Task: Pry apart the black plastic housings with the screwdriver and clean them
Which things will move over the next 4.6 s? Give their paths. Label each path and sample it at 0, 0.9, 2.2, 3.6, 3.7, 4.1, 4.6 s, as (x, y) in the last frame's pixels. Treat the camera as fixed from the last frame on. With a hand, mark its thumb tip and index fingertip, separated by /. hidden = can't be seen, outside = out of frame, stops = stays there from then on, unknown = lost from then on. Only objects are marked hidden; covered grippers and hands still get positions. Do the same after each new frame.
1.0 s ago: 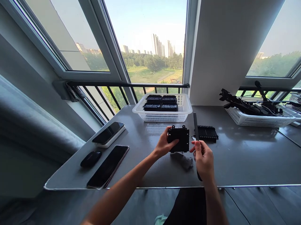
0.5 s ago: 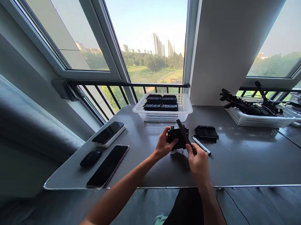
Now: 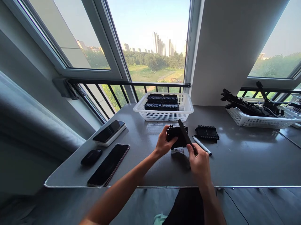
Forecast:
black plastic housing: (176, 137) (176, 135) (188, 141) (182, 131) stops
flat file with yellow and black handle: (190, 144) (195, 143) (206, 148) (198, 151) (199, 151) (198, 151) (205, 149)
left hand: (179, 138)/(172, 130) (178, 136)/(171, 130) (174, 136)/(173, 139) (176, 134)/(175, 130) (176, 134)/(175, 129) stops
right hand: (187, 145)/(185, 149) (193, 143)/(190, 146) (195, 142)/(201, 147) (191, 146)/(194, 155) (192, 146)/(194, 155) (192, 146)/(194, 155) (199, 145)/(203, 156)

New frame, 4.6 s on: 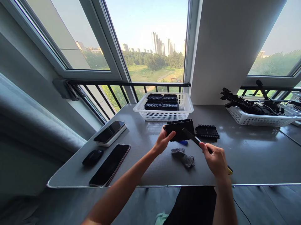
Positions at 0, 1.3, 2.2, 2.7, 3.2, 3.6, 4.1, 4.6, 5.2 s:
black plastic housing: (180, 130) (181, 134) (187, 133) (185, 136) (179, 141) (178, 141) (178, 141) (178, 141) (176, 140)
flat file with yellow and black handle: (206, 148) (211, 148) (195, 150) (199, 150) (199, 147) (201, 154) (205, 154) (201, 153) (202, 151)
left hand: (175, 132)/(173, 127) (176, 133)/(173, 130) (187, 146)/(182, 141) (186, 147)/(181, 133) (179, 141)/(169, 135) (177, 141)/(167, 131) (175, 141)/(167, 131) (175, 140)/(166, 132) (173, 139)/(163, 131)
right hand: (200, 144)/(203, 155) (205, 144)/(206, 153) (187, 145)/(187, 137) (189, 148)/(186, 140) (197, 144)/(191, 150) (192, 151)/(195, 152) (196, 151)/(202, 158) (194, 150)/(200, 157) (194, 149)/(198, 155)

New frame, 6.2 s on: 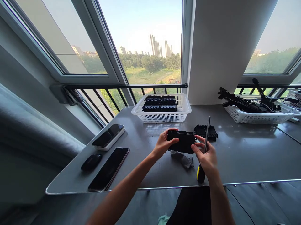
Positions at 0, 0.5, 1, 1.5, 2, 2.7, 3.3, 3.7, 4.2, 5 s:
black plastic housing: (182, 141) (179, 138) (180, 143) (181, 143) (180, 142) (178, 140) (180, 143) (180, 142) (180, 141) (177, 136)
flat file with yellow and black handle: (205, 151) (212, 152) (204, 153) (204, 152) (204, 152) (211, 154) (204, 153) (204, 153) (202, 149) (190, 156)
left hand: (180, 140)/(177, 131) (177, 140)/(173, 136) (179, 143)/(176, 141) (179, 143)/(176, 140) (178, 142)/(175, 139) (178, 141)/(173, 138) (179, 143)/(176, 141) (178, 143)/(176, 141) (180, 144)/(175, 137) (165, 129)/(174, 126)
right hand: (192, 144)/(195, 136) (205, 147)/(213, 160) (193, 148)/(202, 157) (193, 148)/(202, 158) (193, 148)/(202, 158) (199, 149)/(208, 159) (193, 149)/(202, 159) (194, 149)/(202, 158) (190, 150)/(192, 143) (184, 151)/(181, 142)

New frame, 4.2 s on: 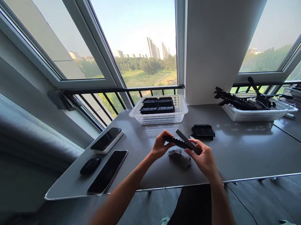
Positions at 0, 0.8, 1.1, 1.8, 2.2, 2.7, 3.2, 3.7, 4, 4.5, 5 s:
black plastic housing: (176, 141) (174, 136) (162, 132) (158, 131) (160, 131) (161, 132) (165, 134) (172, 139) (172, 139) (168, 137) (173, 140)
flat file with yellow and black handle: (194, 148) (182, 156) (188, 153) (191, 152) (191, 155) (194, 157) stops
small grey cloth: (180, 158) (180, 158) (180, 158) (180, 158) (180, 158) (175, 156) (182, 140) (186, 136) (182, 134) (186, 141) (182, 137)
left hand: (176, 145)/(172, 138) (162, 130)/(171, 126) (152, 126)/(165, 125) (149, 126)/(159, 124) (150, 126)/(163, 123) (151, 125)/(165, 123) (155, 127)/(171, 127) (163, 131)/(177, 133) (164, 131)/(177, 131) (160, 128)/(172, 127) (164, 131)/(176, 129)
right hand: (186, 150)/(188, 143) (181, 151)/(177, 142) (184, 142)/(187, 136) (189, 142)/(188, 138) (188, 144)/(185, 142) (175, 158)/(172, 155) (181, 135)/(182, 134) (185, 134)/(184, 127) (182, 138)/(179, 127) (187, 144)/(183, 135) (183, 145)/(179, 133)

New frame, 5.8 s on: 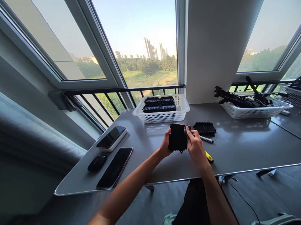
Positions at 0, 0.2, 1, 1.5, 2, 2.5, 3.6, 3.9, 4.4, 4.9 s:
black plastic housing: (178, 137) (170, 132) (173, 133) (180, 140) (177, 136) (178, 137) (179, 138) (179, 139) (173, 133) (176, 136)
small grey cloth: (187, 131) (182, 142) (187, 135) (187, 134) (182, 137) (182, 138) (185, 130) (185, 131) (178, 142) (185, 132)
left hand: (170, 128)/(182, 128) (162, 125)/(174, 124) (165, 126)/(177, 126) (177, 133)/(186, 133) (171, 129)/(180, 127) (170, 129)/(181, 129) (173, 130)/(184, 130) (174, 131)/(185, 132) (164, 126)/(175, 125) (168, 127)/(179, 125)
right hand: (190, 138)/(185, 127) (186, 146)/(178, 140) (192, 139)/(185, 134) (189, 140)/(186, 130) (184, 143)/(181, 136) (184, 144)/(181, 137) (190, 138)/(187, 127) (188, 139)/(186, 129) (180, 145)/(177, 139) (191, 139)/(186, 130)

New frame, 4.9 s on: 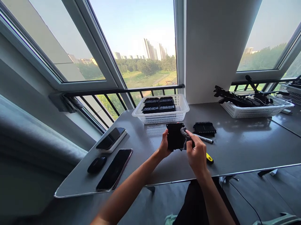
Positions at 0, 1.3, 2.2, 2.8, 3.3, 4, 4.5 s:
black plastic housing: (176, 136) (178, 138) (177, 137) (177, 137) (183, 141) (174, 135) (178, 142)
small grey cloth: (185, 133) (177, 139) (176, 144) (178, 147) (179, 135) (172, 153) (180, 134)
left hand: (168, 128)/(178, 125) (170, 129)/(180, 127) (169, 129)/(180, 127) (169, 129)/(178, 126) (177, 134)/(185, 130) (167, 127)/(177, 123) (176, 131)/(185, 129)
right hand: (190, 140)/(186, 131) (180, 146)/(176, 137) (179, 149)/(177, 142) (185, 144)/(177, 143) (178, 140)/(177, 132) (173, 153)/(169, 155) (184, 139)/(180, 132)

